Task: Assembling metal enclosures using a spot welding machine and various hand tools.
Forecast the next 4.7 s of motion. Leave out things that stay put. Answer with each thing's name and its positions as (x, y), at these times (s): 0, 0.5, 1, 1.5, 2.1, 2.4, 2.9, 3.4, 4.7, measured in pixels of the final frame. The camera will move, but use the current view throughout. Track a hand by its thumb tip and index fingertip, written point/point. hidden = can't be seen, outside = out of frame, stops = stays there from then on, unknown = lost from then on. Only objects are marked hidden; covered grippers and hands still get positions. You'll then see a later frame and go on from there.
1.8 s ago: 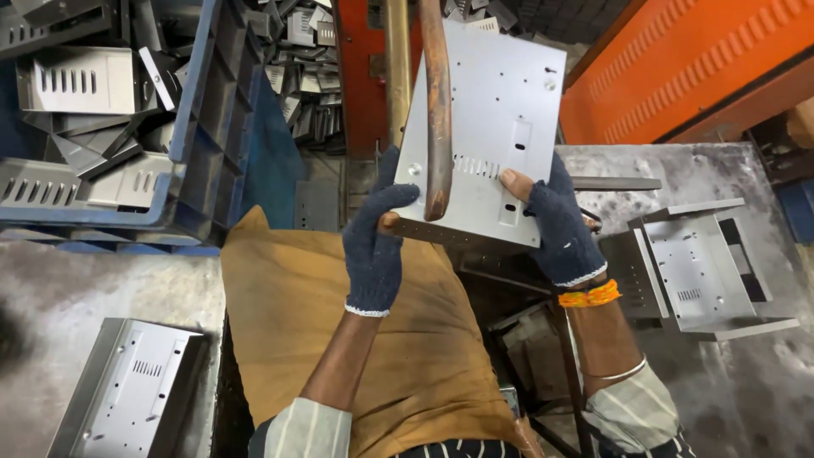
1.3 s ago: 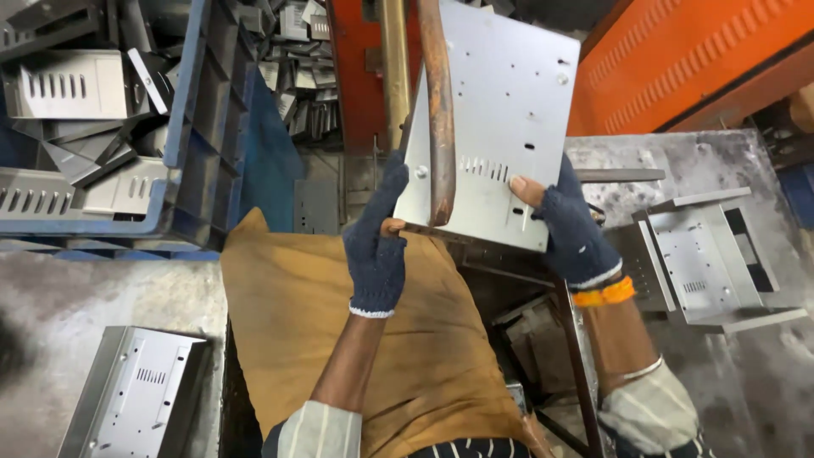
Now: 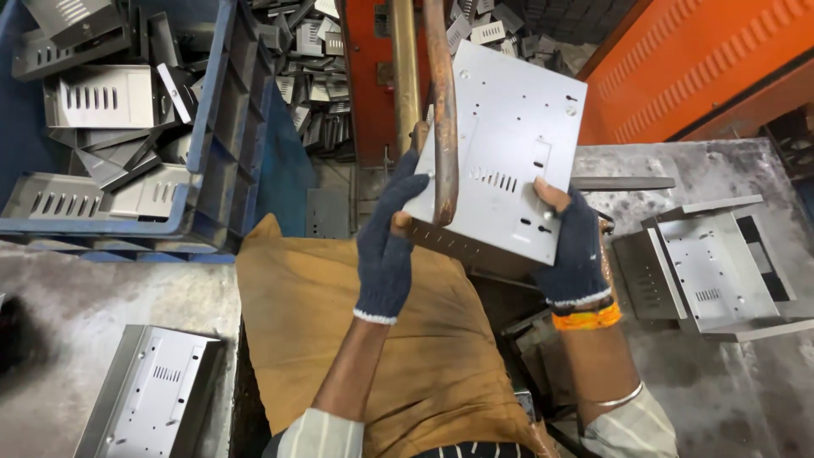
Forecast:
grey metal enclosure with vented end panel: (499, 159) (487, 143) (484, 130) (468, 117) (454, 128) (426, 141) (393, 143) (455, 206) (524, 188)
left hand: (404, 214)/(425, 181) (404, 214)/(419, 193) (427, 232)/(421, 206) (446, 236)/(431, 190) (409, 251)/(386, 187) (376, 262)/(356, 205) (332, 251)/(321, 215) (398, 222)/(370, 212) (433, 231)/(418, 152)
right hand: (544, 186)/(521, 167) (526, 174)/(513, 140) (524, 167)/(511, 131) (523, 125)/(507, 110) (506, 143)/(486, 114) (481, 163)/(465, 127) (448, 163)/(446, 143) (515, 201)/(537, 160) (477, 189)/(500, 202)

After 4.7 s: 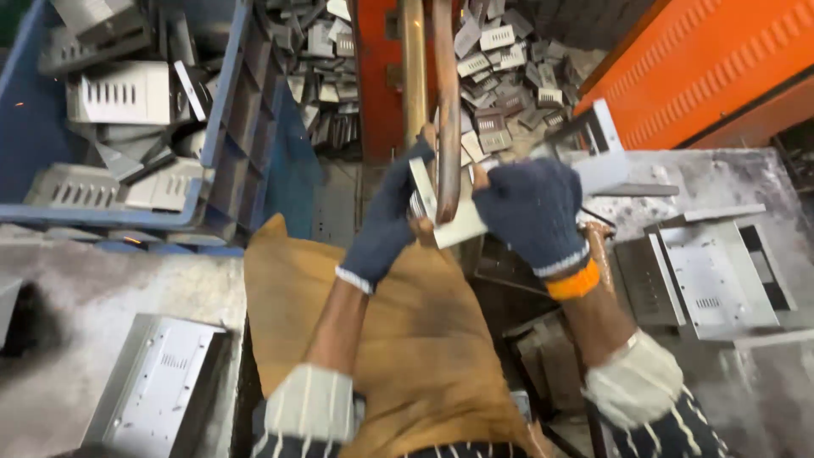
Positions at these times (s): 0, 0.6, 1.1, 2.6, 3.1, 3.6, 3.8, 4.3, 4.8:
grey metal enclosure with vented end panel: (524, 184) (492, 265) (389, 305) (373, 173) (548, 338) (804, 278) (773, 275) (650, 349) (650, 349)
bent perforated metal chassis: (158, 384) (158, 384) (158, 384) (158, 384) (158, 384) (158, 384) (158, 384) (158, 384) (93, 432)
left hand: (433, 224)/(422, 148) (313, 239)/(354, 213) (400, 202)/(371, 227) (414, 165)/(387, 164) (587, 332)/(561, 349) (651, 322)/(650, 321) (586, 303)/(574, 313) (283, 299)/(274, 283) (147, 425)/(128, 416)
right hand: (478, 184)/(500, 198) (463, 220)/(492, 246) (486, 258)/(474, 210) (469, 185)/(467, 142) (643, 265)/(615, 288) (708, 274)/(734, 277) (676, 267)/(703, 265) (320, 352)/(335, 338) (227, 425)/(236, 410)

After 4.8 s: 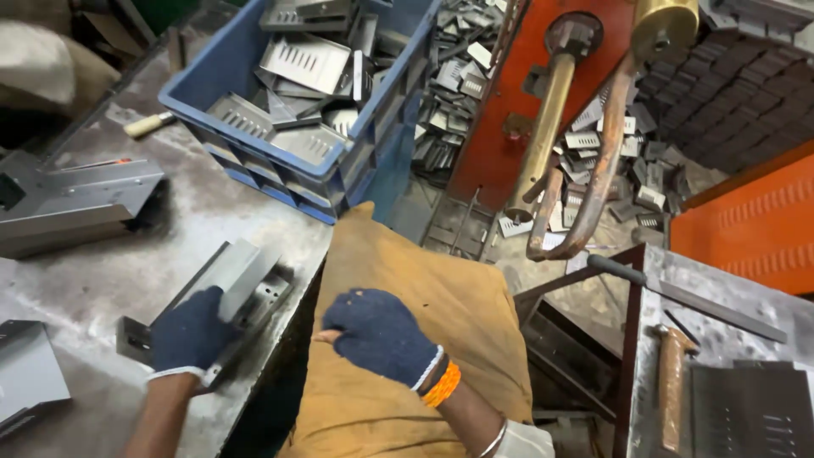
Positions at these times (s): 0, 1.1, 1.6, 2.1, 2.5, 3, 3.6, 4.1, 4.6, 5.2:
bent perforated metal chassis: (210, 303) (433, 270) (457, 272) (595, 256) (724, 241) (648, 218) (653, 217) (654, 220) (651, 217) (687, 157)
small louvered metal panel: (305, 62) (304, 83) (323, 104) (309, 83) (441, 292) (486, 266) (508, 258) (506, 261) (516, 244) (537, 203)
left hand: (232, 321)/(221, 307) (340, 127)/(328, 101) (313, 106)/(304, 93) (254, 72)/(246, 41) (424, 252)/(453, 251) (466, 231)/(498, 261) (500, 208)/(521, 224) (500, 211)/(524, 226) (511, 226)/(518, 223) (566, 275)/(522, 176)
right hand: (322, 340)/(331, 332) (461, 334)/(479, 307) (478, 332)/(501, 313) unknown

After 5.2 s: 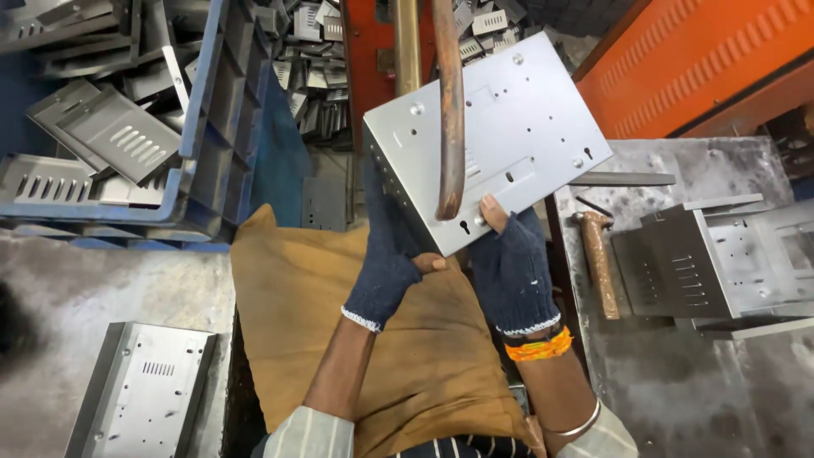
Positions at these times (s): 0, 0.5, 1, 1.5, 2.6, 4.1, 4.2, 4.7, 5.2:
bent perforated metal chassis: (486, 142) (486, 121) (493, 112) (496, 126) (498, 140) (477, 121) (477, 119) (437, 132) (396, 139)
small louvered metal panel: (397, 191) (395, 164) (396, 160) (399, 179) (462, 245) hidden hidden hidden hidden
left hand: (450, 265)/(374, 160) (443, 242)/(368, 132) (440, 239)/(371, 128) (431, 215)/(377, 140) (404, 209)/(420, 183) (455, 239)/(414, 185) (447, 239)/(403, 181) (392, 248)/(364, 196) (343, 246)/(328, 206)
right hand: (482, 216)/(479, 193) (480, 186)/(473, 171) (481, 199)/(477, 173) (483, 190)/(486, 158) (526, 179)/(524, 145) (528, 139)/(509, 111) (526, 140)/(510, 110) (492, 155)/(482, 109) (448, 163)/(456, 118)

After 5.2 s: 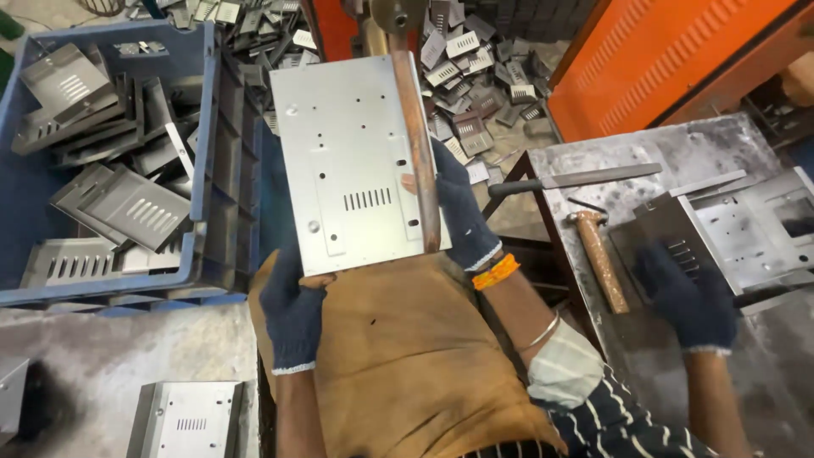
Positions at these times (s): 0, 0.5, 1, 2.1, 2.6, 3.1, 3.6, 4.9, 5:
bent perforated metal chassis: (360, 163) (388, 153) (403, 139) (408, 216) (411, 209) (404, 201) (376, 330) (313, 196) (309, 187)
small louvered metal panel: hidden hidden hidden (351, 236) (348, 228) (345, 224) (392, 341) (421, 195) (418, 192)
left hand: (327, 269)/(308, 235) (407, 264)/(367, 212) (438, 257)/(371, 205) (401, 248)/(351, 175) (396, 247)/(360, 174) (388, 233)/(361, 166) (302, 307)/(339, 288) (371, 177)/(344, 186) (371, 178)/(345, 187)
right hand: (410, 178)/(413, 135) (476, 147)/(456, 118) (484, 132)/(464, 108) (420, 176)/(451, 199) (424, 184)/(454, 204) (421, 176)/(446, 192) (456, 250)/(459, 273) (413, 241)/(423, 168) (413, 239)/(423, 167)

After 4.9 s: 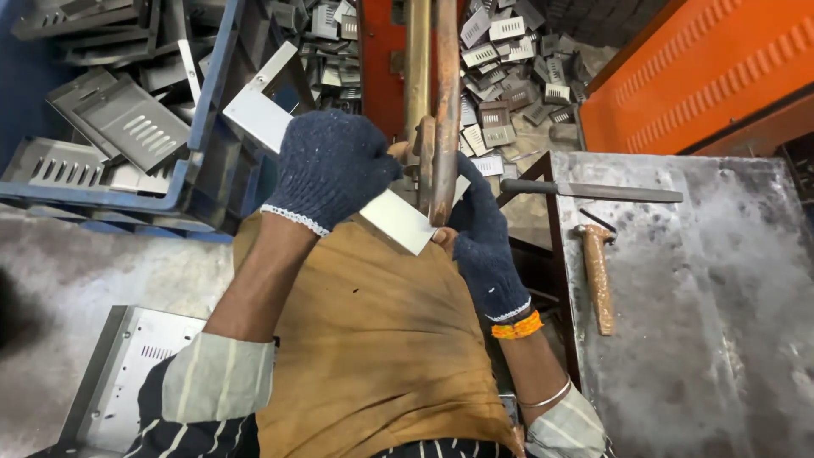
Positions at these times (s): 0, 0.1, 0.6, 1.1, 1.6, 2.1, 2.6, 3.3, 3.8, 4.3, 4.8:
bent perforated metal chassis: (341, 172) (339, 162) (346, 152) (354, 160) (374, 260) (564, 357) (709, 305) (633, 397) stops
small louvered metal panel: (455, 193) (452, 187) (453, 193) (464, 202) (491, 271) (704, 401) (640, 285) (617, 353) stops
bent perforated metal chassis: (127, 375) (127, 375) (127, 375) (127, 375) (127, 375) (127, 375) (127, 375) (127, 375) (103, 441) (184, 390) (283, 298)
left hand: (400, 159)/(369, 163) (400, 161)/(370, 164) (412, 154)/(388, 153) (416, 147)/(396, 146) (409, 187)/(385, 193) (605, 385)/(616, 349) (596, 364)/(607, 310) (203, 345)/(180, 333) (119, 429)/(105, 412) (47, 235)/(47, 233) (133, 178)/(129, 167)
right hand: (429, 236)/(456, 162) (429, 234)/(456, 160) (434, 232)/(459, 161) (460, 201)/(470, 146) (478, 222)/(480, 178) (700, 300)/(659, 326) (630, 285)/(654, 283) (291, 333)/(300, 333) (146, 436)/(130, 411) (260, 408)/(249, 367) (327, 365)/(370, 339)

